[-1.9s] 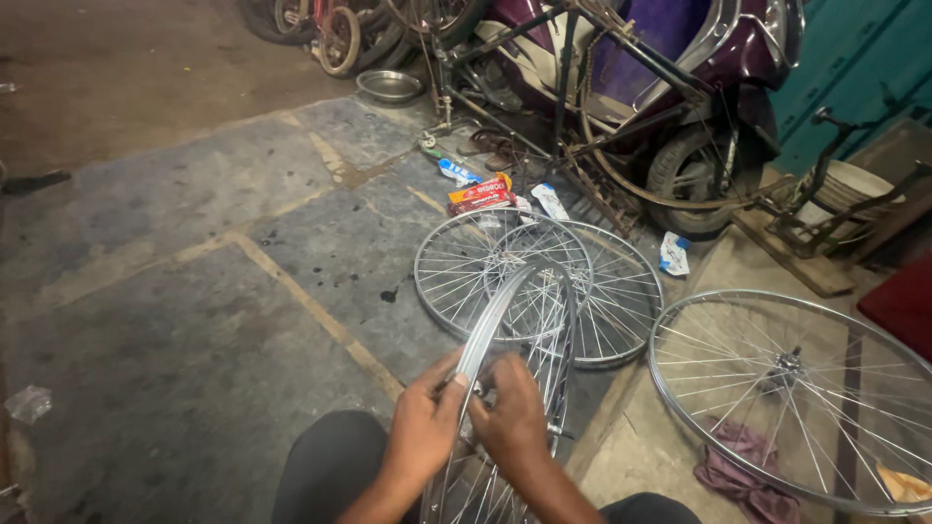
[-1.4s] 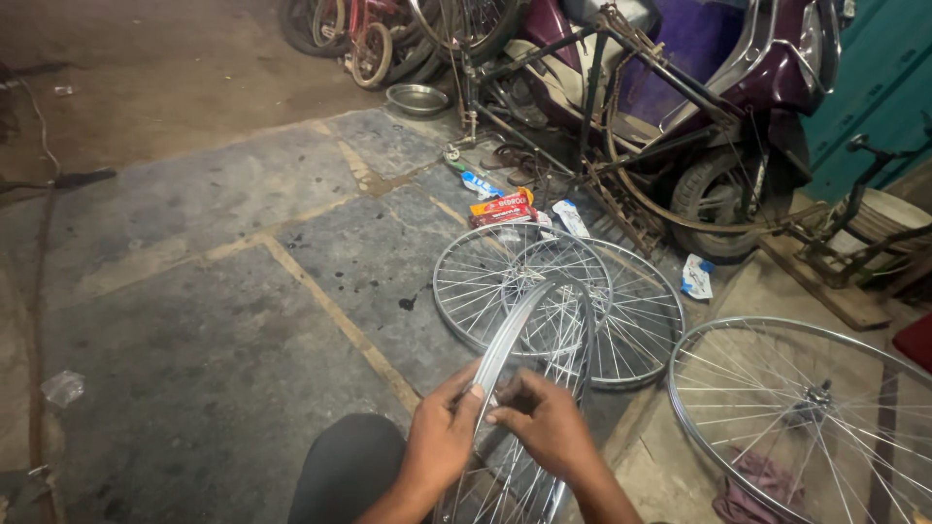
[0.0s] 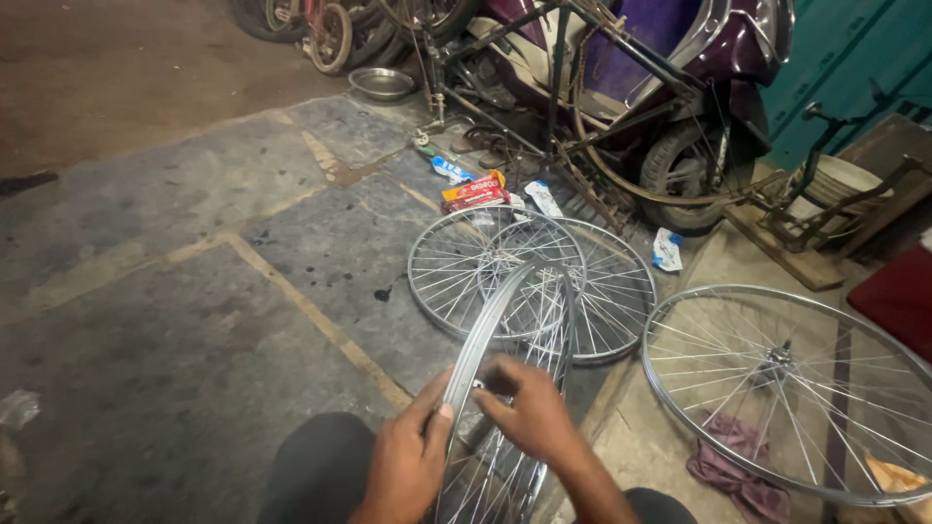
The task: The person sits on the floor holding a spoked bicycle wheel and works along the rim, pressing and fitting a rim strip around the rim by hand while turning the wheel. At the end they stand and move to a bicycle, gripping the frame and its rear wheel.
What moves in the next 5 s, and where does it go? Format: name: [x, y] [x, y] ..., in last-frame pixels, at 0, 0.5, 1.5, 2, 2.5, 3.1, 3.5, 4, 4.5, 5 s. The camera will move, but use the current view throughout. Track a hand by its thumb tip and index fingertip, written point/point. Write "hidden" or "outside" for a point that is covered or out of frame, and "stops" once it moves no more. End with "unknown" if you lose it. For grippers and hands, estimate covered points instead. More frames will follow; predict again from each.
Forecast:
small metal spoke key: [479, 386] [478, 417] [472, 387] [476, 392] [481, 398] [473, 399] [474, 392] [467, 395] [470, 395] [471, 430]
left hand: [443, 410]/[448, 368] [457, 408]/[454, 371] [457, 369]/[459, 343] [454, 409]/[454, 376] [467, 376]/[467, 350] [462, 376]/[458, 354] [457, 377]/[457, 359] [451, 374]/[451, 354] [451, 377]/[451, 354] [444, 428]/[444, 387]
right hand: [473, 397]/[476, 383] [483, 425]/[477, 405] [469, 398]/[474, 383] [472, 418]/[463, 411] [476, 385]/[463, 395] [471, 385]/[481, 384] [466, 406]/[479, 383] [459, 407]/[445, 376] [460, 400]/[479, 387] [474, 435]/[476, 420]

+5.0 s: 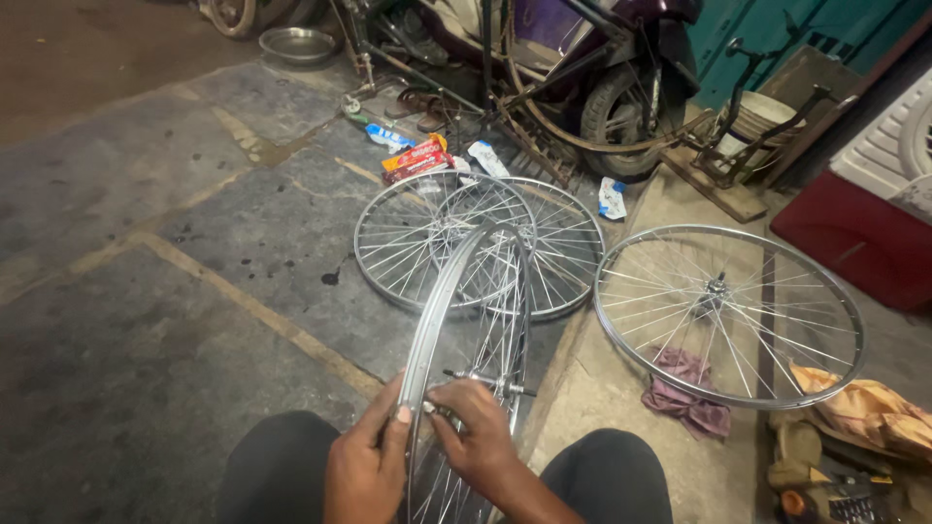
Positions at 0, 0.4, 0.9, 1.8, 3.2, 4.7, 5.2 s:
small metal spoke key: [431, 408] [430, 389] [428, 368] hidden [435, 376] [421, 357] [434, 403]
left hand: [403, 412]/[398, 369] [420, 360]/[420, 335] [408, 359]/[406, 334] [407, 358]/[405, 331] [413, 383]/[406, 348] [397, 363]/[393, 333] [408, 401]/[401, 362]
right hand: [435, 413]/[436, 397] [439, 353]/[422, 347] [420, 374]/[431, 352] [419, 382]/[405, 347] [432, 371]/[421, 373] [409, 380]/[418, 372] [435, 385]/[423, 377]

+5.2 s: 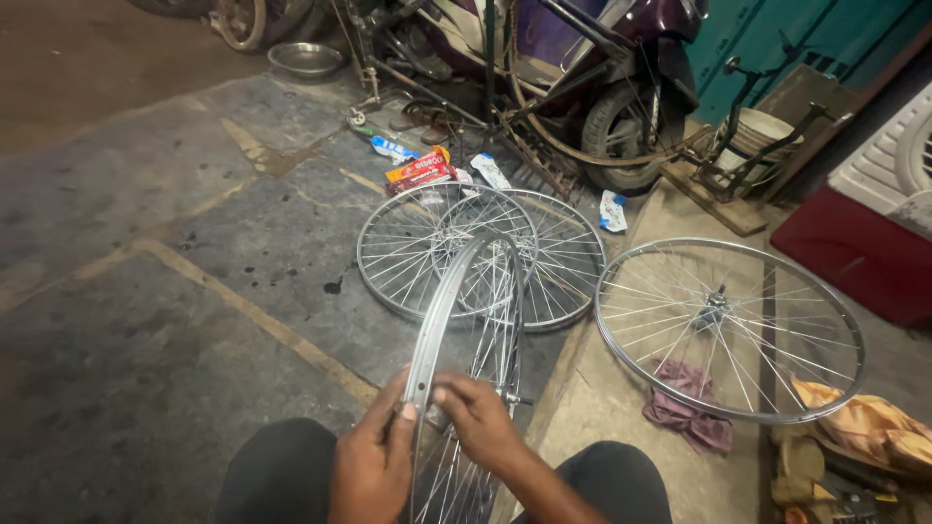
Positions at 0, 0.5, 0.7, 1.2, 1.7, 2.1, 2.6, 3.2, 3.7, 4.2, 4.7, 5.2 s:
small metal spoke key: [435, 413] [437, 383] [437, 370] [450, 356] [442, 372] [434, 386] [428, 384] [430, 381] [430, 379] [441, 418] [446, 404] [451, 390]
left hand: [409, 411]/[403, 371] [415, 358]/[414, 328] [412, 359]/[408, 329] [412, 392]/[408, 355] [416, 376]/[411, 343] [415, 373]/[410, 344] [410, 371]/[404, 340] [411, 365]/[407, 334] [405, 382]/[402, 350] [415, 422]/[414, 381] [428, 364]/[430, 338] [422, 367]/[420, 340]
right hand: [436, 395]/[425, 386] [431, 387]/[424, 349] [425, 367]/[441, 357] [453, 364]/[461, 347] [434, 365]/[419, 372] [432, 377]/[445, 372] [427, 394]/[428, 384] [441, 381]/[435, 367] [422, 379]/[440, 372] [443, 420]/[448, 402] [453, 374]/[440, 354] [427, 385]/[438, 363]

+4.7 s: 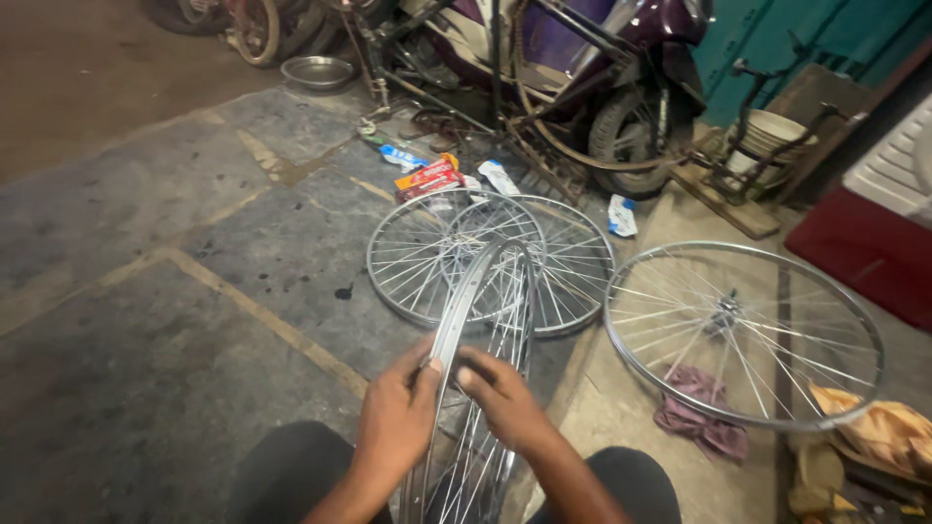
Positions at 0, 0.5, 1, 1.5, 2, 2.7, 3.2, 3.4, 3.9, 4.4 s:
small metal spoke key: [452, 406] [457, 392] [460, 373] [443, 388] [448, 375] [461, 390] [456, 385] [451, 383] [437, 379] [445, 383]
left hand: [434, 366]/[436, 340] [428, 369]/[426, 343] [430, 371]/[429, 334] [423, 371]/[419, 344] [418, 403]/[414, 365] [432, 365]/[429, 337] [419, 358]/[420, 331] [431, 360]/[430, 336] [419, 356]/[418, 333] [418, 361]/[413, 339]
right hand: [459, 376]/[447, 357] [433, 387]/[444, 365] [443, 382]/[463, 361] [446, 397]/[424, 368] [442, 383]/[442, 362] [457, 366]/[442, 355] [435, 391]/[440, 355] [446, 388]/[460, 359] [437, 387]/[422, 355] [435, 382]/[445, 367]

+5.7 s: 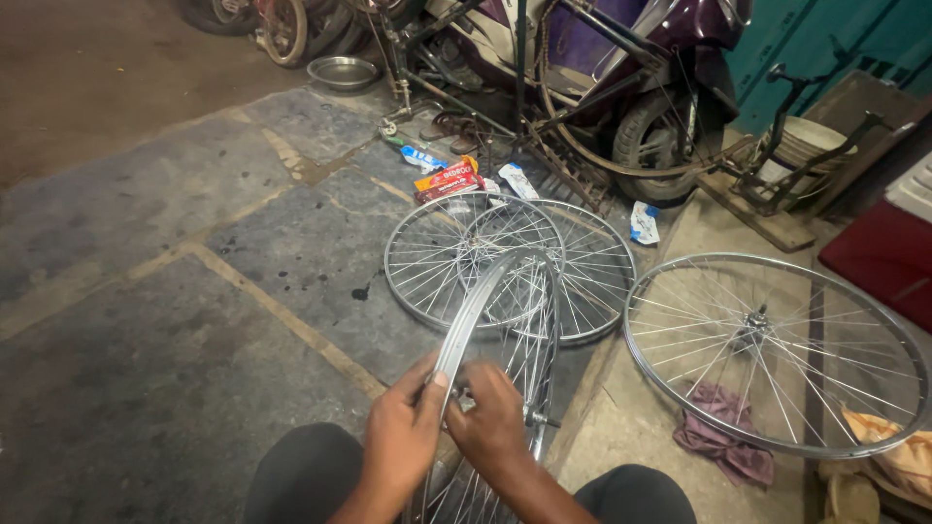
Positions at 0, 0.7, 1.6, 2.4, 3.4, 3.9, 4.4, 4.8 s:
small metal spoke key: [462, 396] [468, 422] [453, 397] [454, 415] [428, 435] [438, 434] [448, 433] [473, 347]
left hand: [441, 376]/[440, 349] [449, 401]/[449, 366] [436, 380]/[434, 352] [436, 384]/[434, 359] [417, 378]/[426, 352] [425, 381]/[433, 356] [429, 381]/[430, 348] [438, 382]/[438, 342]
right hand: [453, 394]/[461, 375] [461, 397]/[448, 403] [444, 415]/[461, 392] [453, 435]/[464, 418] [425, 453]/[433, 418] [413, 435]/[415, 421] [430, 435]/[441, 413] [450, 357]/[460, 343]

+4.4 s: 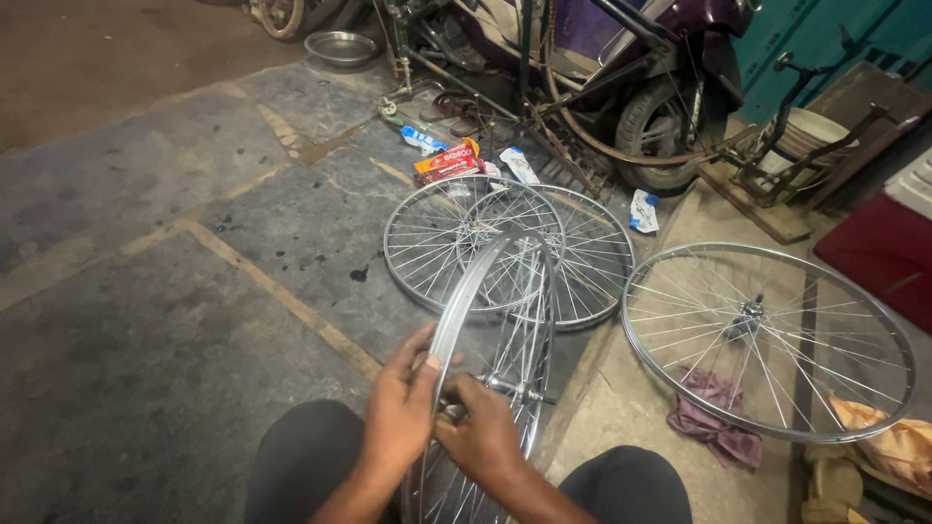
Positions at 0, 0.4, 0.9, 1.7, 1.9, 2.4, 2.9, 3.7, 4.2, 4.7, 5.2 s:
small metal spoke key: [450, 412] [476, 328] [461, 372] [452, 376] [450, 377] [456, 360] [461, 365] [469, 372] [464, 365] [458, 378] [450, 406]
left hand: [433, 361]/[433, 328] [442, 362]/[442, 322] [435, 361]/[436, 324] [431, 361]/[428, 330] [432, 362]/[428, 334] [436, 357]/[435, 326] [458, 326]/[459, 301] [450, 364]/[450, 326] [438, 360]/[437, 326] stops
right hand: [431, 413]/[443, 393] [454, 337]/[463, 324] [464, 374]/[469, 358] [447, 393]/[438, 358] [445, 369]/[455, 360] [455, 376]/[467, 337] [471, 355]/[456, 323] [472, 377]/[476, 359] [462, 363]/[449, 347] [447, 370]/[464, 369] [460, 409]/[460, 395]

